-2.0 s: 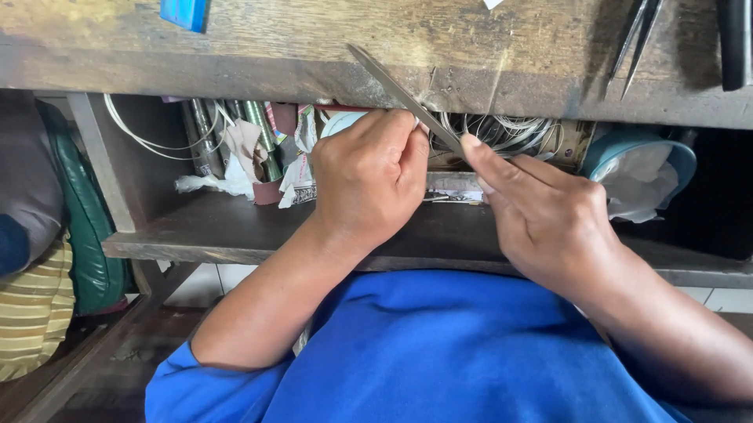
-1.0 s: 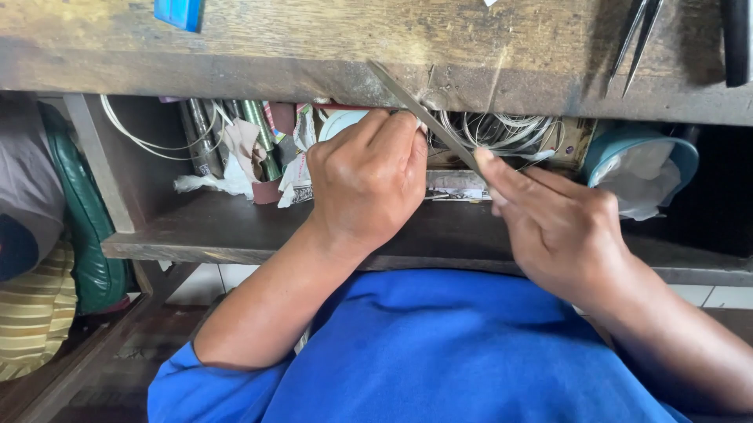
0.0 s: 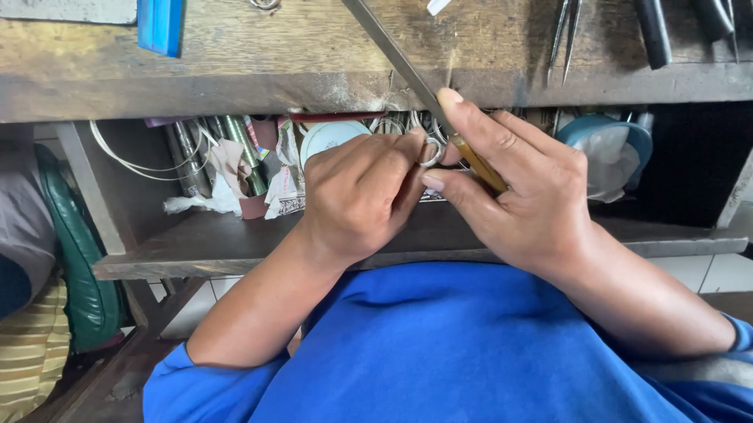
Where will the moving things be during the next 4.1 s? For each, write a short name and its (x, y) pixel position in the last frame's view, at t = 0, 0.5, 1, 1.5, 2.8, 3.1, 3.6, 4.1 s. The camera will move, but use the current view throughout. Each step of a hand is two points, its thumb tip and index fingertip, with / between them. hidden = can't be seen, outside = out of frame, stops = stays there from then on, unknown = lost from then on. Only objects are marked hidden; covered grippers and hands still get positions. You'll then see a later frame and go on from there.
metal hand file with amber handle: (414, 80) (395, 74) (369, 81) (443, 68) (445, 137) (446, 115) (427, 103) (426, 116)
silver ring: (429, 152) (428, 152) (426, 158) (392, 123) (398, 108) stops
left hand: (433, 149)/(416, 149) (426, 160)/(433, 124) (422, 160)/(435, 152) (392, 125)/(387, 141) (397, 111)/(387, 134) (397, 104)/(383, 135) (399, 107)/(383, 129) (384, 104)/(381, 136)
right hand: (427, 163)/(454, 98) (448, 152)/(453, 101) (438, 158)/(442, 120) (487, 149)/(488, 102) (502, 186)/(482, 148) (508, 165)/(488, 131) (503, 155)/(470, 124) (496, 161)/(470, 124)

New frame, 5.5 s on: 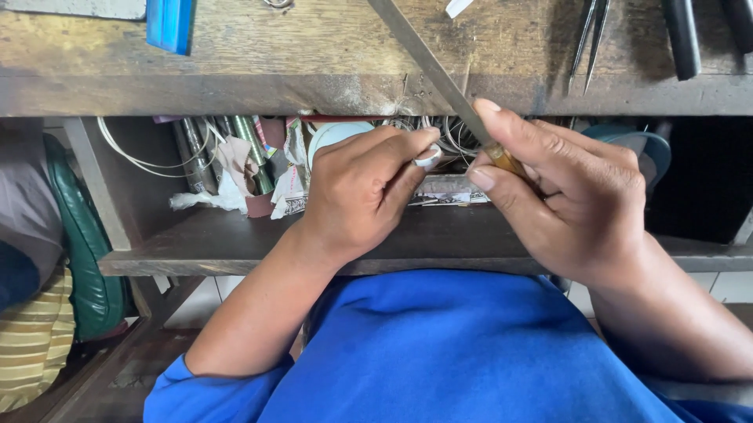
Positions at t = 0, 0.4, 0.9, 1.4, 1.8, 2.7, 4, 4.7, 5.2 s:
metal hand file with amber handle: (442, 82) (363, 100) (376, 100) (478, 159) (427, 138) (459, 160) (480, 160) (466, 162) (477, 164)
silver ring: (428, 156) (431, 167) (416, 141) (409, 128) stops
left hand: (425, 159)/(435, 137) (426, 166)/(438, 156) (412, 147)/(409, 135) (385, 121)/(387, 158) (367, 133)/(384, 172) (394, 126)/(389, 164) (390, 121)/(384, 171) (379, 124)/(382, 179) (390, 125)/(388, 154)
right hand: (475, 161)/(492, 112) (448, 154)/(442, 127) (463, 137)/(442, 121) (535, 204)/(508, 165) (492, 177)/(472, 144) (512, 198)/(493, 166) (548, 201)/(515, 168) (525, 208)/(501, 174) (538, 204)/(512, 174)

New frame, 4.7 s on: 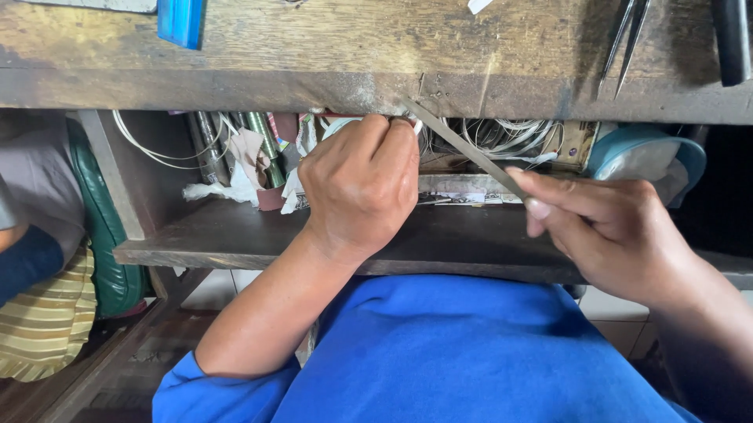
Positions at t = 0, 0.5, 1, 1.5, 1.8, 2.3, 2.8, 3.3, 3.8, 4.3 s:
metal hand file with amber handle: (479, 157) (490, 161) (490, 162) (486, 165) (434, 136) (447, 155) (455, 162) (472, 178) (479, 180) (479, 176)
silver ring: (415, 123) (415, 124) (414, 125) (409, 126) (405, 126) (401, 127) (400, 127) (409, 134) stops
left hand: (385, 116)/(386, 174) (397, 117)/(395, 148) (392, 115)/(392, 158) (407, 128)/(393, 162) (404, 125)/(390, 162) (404, 128)/(386, 165) (404, 130)/(379, 170) (397, 135)/(384, 179) (378, 134)/(384, 180) (380, 133)/(382, 180)
right hand: (540, 209)/(516, 172) (554, 205)/(528, 172) (553, 207)/(527, 174) (535, 224)/(516, 178) (498, 188)/(478, 153) (500, 204)/(488, 171) (501, 216)/(487, 177) (517, 233)/(498, 191) (528, 237)/(508, 197) (531, 230)/(510, 188)

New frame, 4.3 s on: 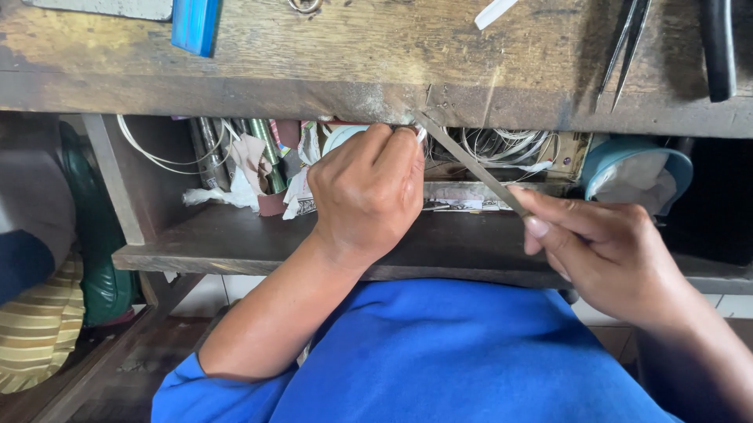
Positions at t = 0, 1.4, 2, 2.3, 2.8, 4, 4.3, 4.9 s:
metal hand file with amber handle: (485, 176) (596, 56) (612, 38) (611, 31) (619, 25) (559, 48) (552, 50) (471, 35)
silver ring: (421, 134) (516, 155) (532, 149) (545, 148) (530, 131) (512, 139) (512, 138) (518, 145)
left hand: (391, 132)/(393, 178) (527, 165)/(498, 172) (521, 170)/(534, 129) (535, 185)/(534, 134) (513, 148)/(535, 143) (504, 134)/(549, 121) (486, 145)/(554, 106) (507, 130)/(511, 161)
right hand: (536, 229)/(515, 188) (537, 149)/(625, 37) (557, 134)/(636, 4) (559, 132)/outside (561, 132)/outside (515, 146)/(595, 59) (509, 143)/(584, 66) (493, 144)/(549, 80)

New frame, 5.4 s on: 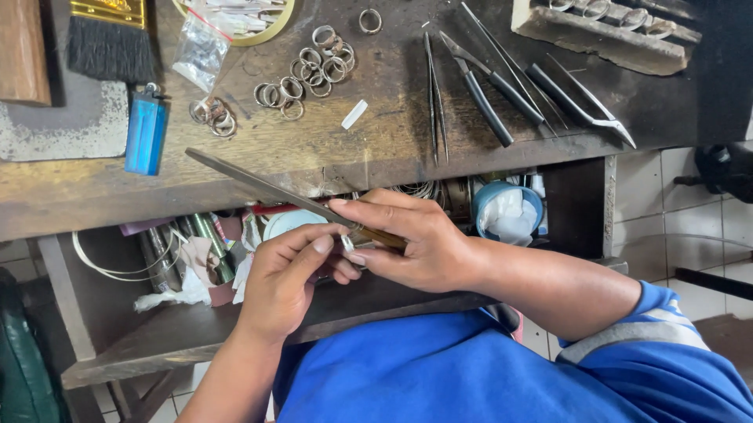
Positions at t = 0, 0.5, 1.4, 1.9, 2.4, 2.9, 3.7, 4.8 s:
metal hand file with amber handle: (300, 201) (310, 208) (324, 221) (324, 223) (321, 225) (318, 227) (331, 201) (326, 206)
silver ring: (347, 243) (347, 245) (353, 254) (355, 257) (357, 256) (356, 258) (341, 248) (337, 247)
left hand: (328, 241)/(349, 233) (348, 246)/(352, 251) (356, 254)/(356, 259) (358, 260)/(362, 260) (356, 258)/(361, 259) (355, 258)/(365, 266) (341, 251)/(343, 243) (347, 250)/(340, 232)
right hand: (352, 249)/(340, 205) (349, 261)/(332, 213) (360, 263)/(346, 218) (357, 265)/(339, 221) (363, 264)/(345, 216) (362, 270)/(344, 221) (353, 244)/(346, 207) (354, 238)/(345, 209)

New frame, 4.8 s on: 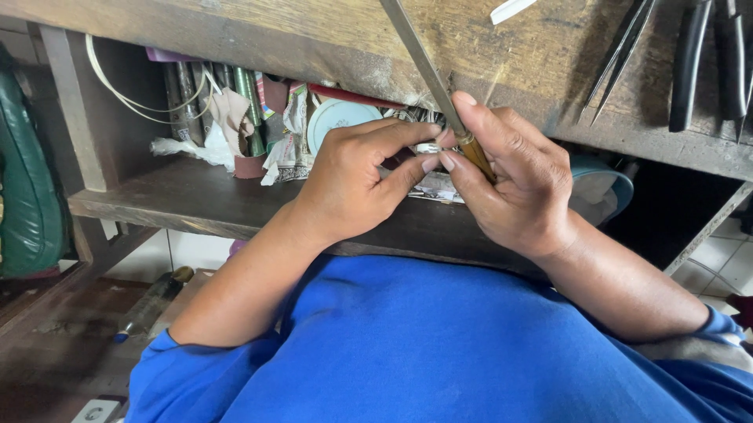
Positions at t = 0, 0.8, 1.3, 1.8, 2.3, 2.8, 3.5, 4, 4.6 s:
metal hand file with amber handle: (435, 85) (483, 130) (440, 126) (434, 124) (433, 119) (439, 125) (463, 134) (474, 149) (484, 155)
silver ring: (427, 148) (427, 118) (426, 120) (425, 121) (423, 116) (420, 113) (420, 109) (430, 116) (429, 111)
left hand: (440, 157)/(440, 130) (392, 124)/(400, 155) (405, 115)/(401, 150) (407, 117)/(401, 155) (412, 118)/(401, 151) (422, 115)/(404, 149) (424, 112)/(397, 154) (392, 117)/(407, 149) (423, 105)/(408, 123)
right hand: (446, 143)/(469, 99) (526, 187)/(513, 148) (491, 180)/(484, 143) (487, 176)/(478, 139) (484, 177)/(478, 138) (487, 184)/(478, 151) (503, 198)/(501, 159) (521, 203)/(506, 165) (542, 207)/(516, 172)

